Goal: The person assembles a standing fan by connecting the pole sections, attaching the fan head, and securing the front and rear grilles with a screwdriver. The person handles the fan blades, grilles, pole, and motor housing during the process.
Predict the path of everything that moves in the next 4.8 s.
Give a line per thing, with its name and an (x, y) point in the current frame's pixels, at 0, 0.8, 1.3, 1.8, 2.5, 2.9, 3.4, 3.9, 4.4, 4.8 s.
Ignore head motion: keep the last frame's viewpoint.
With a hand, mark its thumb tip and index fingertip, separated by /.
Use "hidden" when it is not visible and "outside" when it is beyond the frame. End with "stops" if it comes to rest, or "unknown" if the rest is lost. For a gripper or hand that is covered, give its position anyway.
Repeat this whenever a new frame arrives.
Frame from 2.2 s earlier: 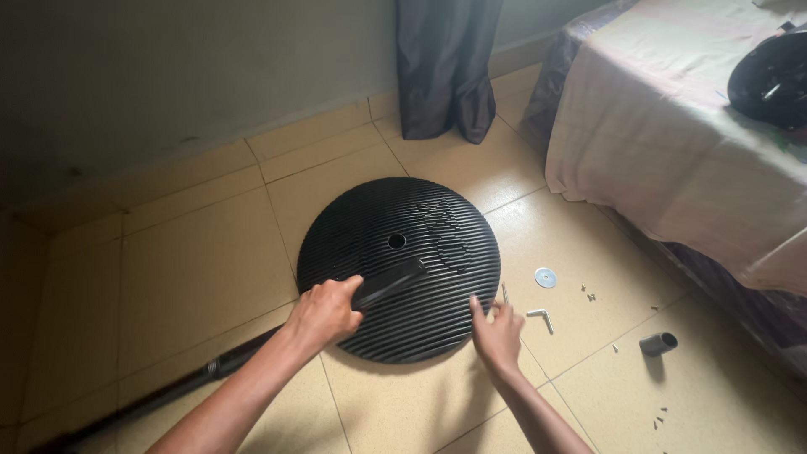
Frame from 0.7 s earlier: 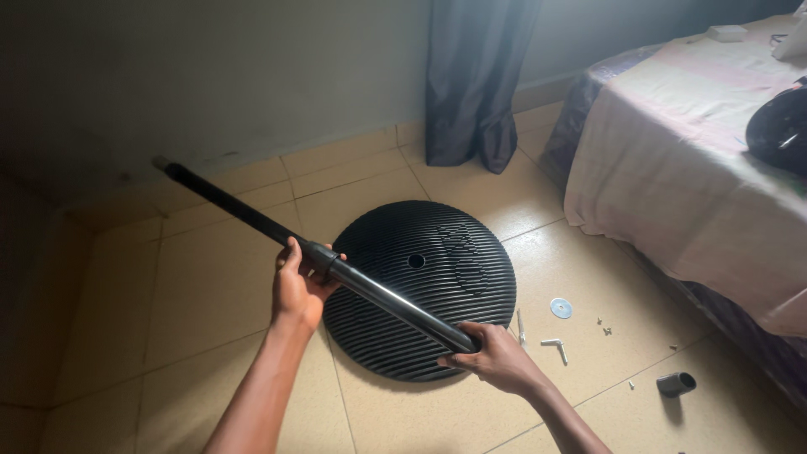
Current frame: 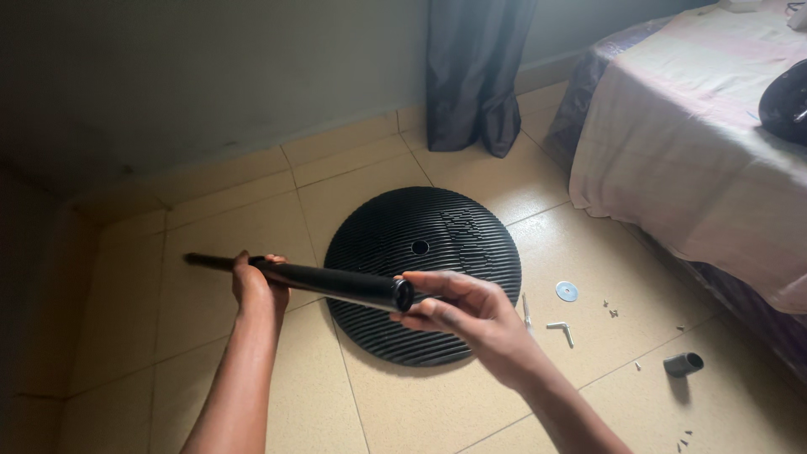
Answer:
black telescopic fan pole: (280, 274) (276, 270) (279, 258) (286, 245) (196, 318) (236, 349) (255, 340) stops
left hand: (242, 254)/(258, 258) (232, 259)/(251, 258) (241, 244)/(251, 244) (270, 232)/(276, 231) (202, 304)/(174, 314) (234, 330)/(212, 351) (296, 313)/(272, 305) (352, 290)/(344, 302) (373, 322)/(353, 342) (364, 295)/(366, 300)
right hand: (425, 306)/(407, 275) (403, 315)/(394, 290) (486, 273)/(480, 275) (504, 276)/(500, 277) (490, 318)/(497, 322) (452, 321)/(484, 299) (408, 306)/(425, 252) (415, 280)/(403, 267) (499, 254)/(533, 263) (502, 263)/(518, 277)

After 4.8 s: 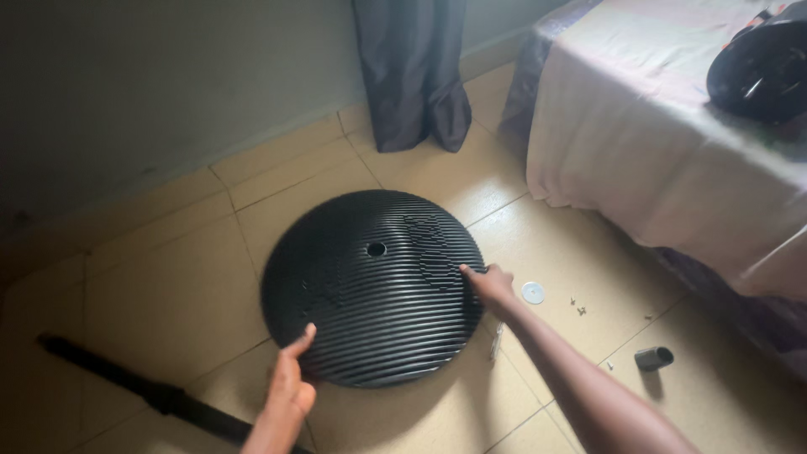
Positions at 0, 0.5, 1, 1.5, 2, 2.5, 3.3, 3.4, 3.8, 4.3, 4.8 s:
round black ribbed fan base: (375, 285) (458, 102) (509, 131) (492, 132) (530, 158) (583, 171) (450, 194) (438, 204) (413, 249) (408, 252) (408, 254)
left hand: (312, 327)/(318, 328) (418, 179)/(415, 170) (521, 250)/(488, 208) (320, 144)/(319, 170) (342, 134)/(354, 188) (361, 139)/(377, 180) (312, 180)/(322, 222) (312, 197)/(321, 231) (326, 270)/(329, 293) (395, 287)/(375, 242) (427, 274)/(404, 221)
right hand: (464, 266)/(483, 277) (543, 157)/(497, 164) (601, 190)/(592, 187) (598, 188)/(585, 189) (546, 167)/(563, 135) (484, 217)/(532, 133) (572, 201)/(596, 197) (561, 206)/(582, 191) (566, 206)/(584, 189) (531, 222)/(547, 201) (422, 335)/(431, 297)

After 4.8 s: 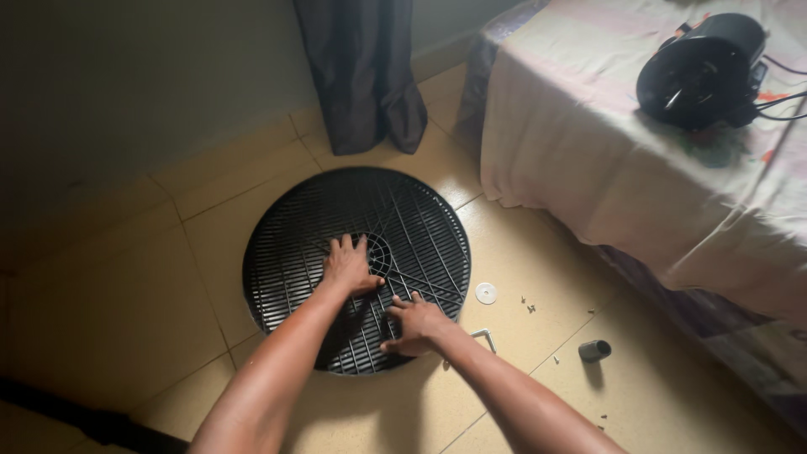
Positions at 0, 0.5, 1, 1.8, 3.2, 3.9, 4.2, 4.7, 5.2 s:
black telescopic fan pole: (121, 431) (121, 431) (121, 431) (121, 431) (121, 431) (112, 422) (123, 405) (183, 290) (317, 149)
round black ribbed fan base: (358, 267) (362, 363) (390, 410) (370, 371) (295, 409) outside (404, 405) (511, 237) hidden
left hand: (383, 284)/(359, 232) (377, 337)/(352, 280) (336, 306)/(330, 273) (352, 325)/(335, 302) (190, 440)/(166, 420) outside/(201, 425) (177, 440)/(200, 405) (249, 313)/(250, 294) (486, 257)/(487, 229)
right hand: (376, 346)/(387, 306) (402, 323)/(408, 323) (353, 361)/(367, 297) (370, 353)/(374, 304) (369, 337)/(370, 302) (458, 312)/(467, 296) (481, 290)/(485, 283) (508, 304)/(517, 299) (627, 210)/(598, 228)

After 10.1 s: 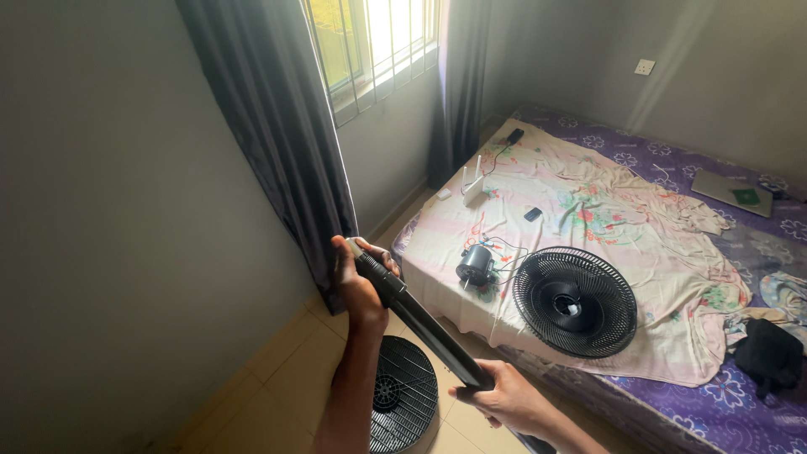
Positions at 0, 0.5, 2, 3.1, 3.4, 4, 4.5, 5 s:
black telescopic fan pole: (435, 335) (430, 331) (426, 368) (446, 364) (445, 362) (432, 342) (405, 325) (376, 359)
left hand: (332, 241)/(365, 248) (337, 240)/(366, 232) (343, 236)/(358, 237) (383, 276)/(401, 265) (367, 254)/(375, 249) (320, 264)/(338, 263) (268, 310)/(287, 305) (292, 375)/(310, 363)
right hand: (449, 390)/(467, 397) (435, 380)/(449, 385) (416, 328)/(408, 328) (413, 307)/(429, 300) (417, 341)/(419, 316) (450, 367)/(463, 377) (513, 336)/(492, 322) (458, 367)/(438, 327)

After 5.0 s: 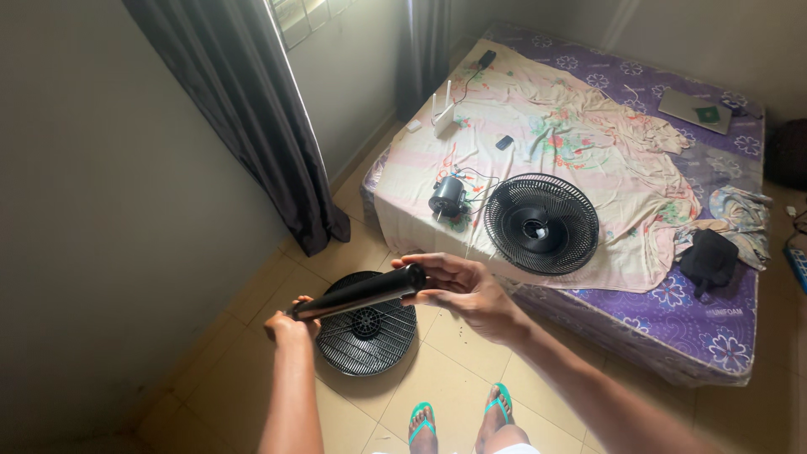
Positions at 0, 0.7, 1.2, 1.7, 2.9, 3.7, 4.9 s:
black telescopic fan pole: (353, 296) (349, 310) (358, 302) (342, 292) (326, 278) (313, 288) (400, 365)
left hand: (276, 319)/(292, 307) (285, 329)/(297, 314) (243, 319)/(254, 314) (165, 284)/(181, 280) (227, 251)/(231, 250) (276, 284)/(213, 297) (442, 286)/(420, 285)
right hand: (425, 294)/(406, 258) (410, 312)/(392, 282) (455, 299)/(443, 272) (478, 303)/(478, 281) (495, 302)/(487, 282) (478, 309)/(467, 284) (504, 242)/(506, 242)

